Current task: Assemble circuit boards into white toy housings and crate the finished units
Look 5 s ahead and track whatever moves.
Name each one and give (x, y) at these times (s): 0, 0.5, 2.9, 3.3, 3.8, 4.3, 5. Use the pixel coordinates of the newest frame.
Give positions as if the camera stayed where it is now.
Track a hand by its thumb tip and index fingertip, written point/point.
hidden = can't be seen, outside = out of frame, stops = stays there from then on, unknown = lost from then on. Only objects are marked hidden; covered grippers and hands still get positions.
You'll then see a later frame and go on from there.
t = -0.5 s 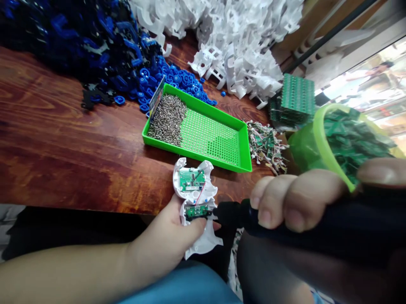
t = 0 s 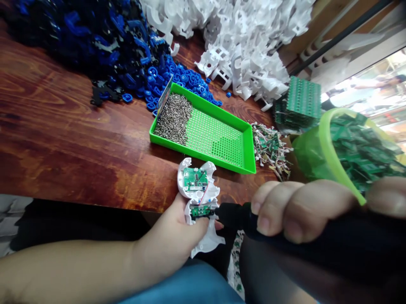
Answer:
black electric screwdriver: hidden hidden hidden hidden outside (375, 62) outside
left hand: (217, 214)/(213, 195) (221, 211)/(212, 194) (222, 215)/(220, 202) (221, 215)/(218, 197) (218, 216)/(210, 203) (220, 212)/(208, 197) (222, 213)/(213, 199)

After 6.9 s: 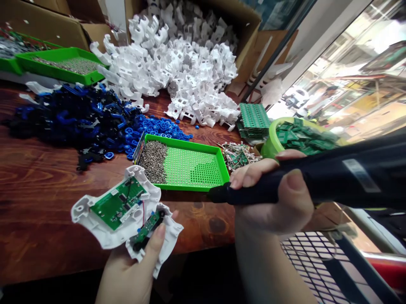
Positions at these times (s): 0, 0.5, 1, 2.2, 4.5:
white toy housing with circuit boards: (132, 221) (172, 236) (181, 237) (184, 238) (179, 234)
black electric screwdriver: (317, 179) (266, 112) (251, 113) hidden (241, 216)
left hand: (167, 219)/(158, 201) (195, 241)/(183, 223) (200, 239)/(190, 228) (200, 240)/(189, 213) (201, 257)/(196, 225)
right hand: (289, 168)/(284, 155) (227, 127)/(230, 125) (216, 128)/(221, 127) unknown

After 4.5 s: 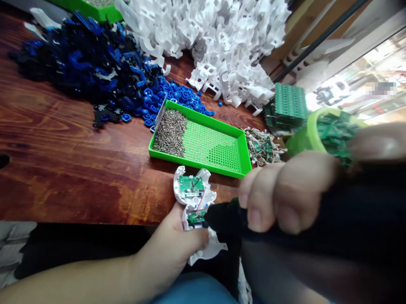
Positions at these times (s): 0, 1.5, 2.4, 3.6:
white toy housing with circuit boards: (197, 210) (195, 210) (196, 209) (176, 196)
black electric screwdriver: (330, 215) (340, 136) (327, 94) hidden
left hand: (219, 236)/(215, 205) (215, 230)/(210, 203) (217, 226)/(211, 202) (195, 198)/(192, 176)

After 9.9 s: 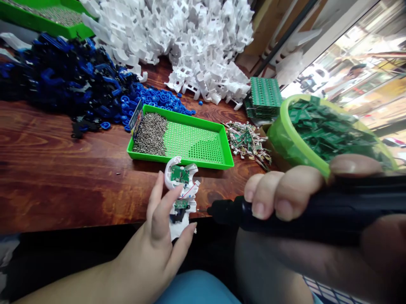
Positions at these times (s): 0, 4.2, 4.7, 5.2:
white toy housing with circuit boards: (181, 196) (193, 199) (192, 216) (211, 243)
black electric screwdriver: (320, 213) (269, 232) (335, 181) (377, 148)
left hand: (186, 230)/(174, 182) (193, 225)/(190, 202) (194, 235)/(186, 207) (216, 267)/(206, 235)

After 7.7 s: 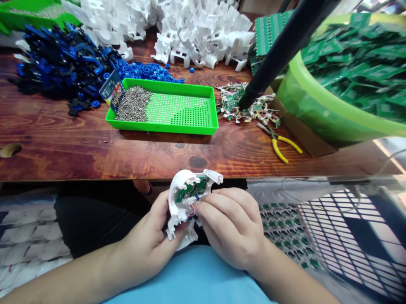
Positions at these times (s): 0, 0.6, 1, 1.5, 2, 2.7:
white toy housing with circuit boards: (188, 205) (190, 212) (187, 212) (189, 217) (193, 226) (195, 229)
left hand: (184, 219)/(189, 191) (177, 233)/(200, 207) (169, 227)/(195, 205) (161, 230)/(195, 209) (166, 233)/(199, 218) (166, 232)/(196, 217)
right hand: (204, 215)/(194, 205) (209, 219)/(198, 216) (205, 209)/(212, 196) (202, 229)/(193, 195) (198, 228)/(195, 217) (195, 225)/(192, 222)

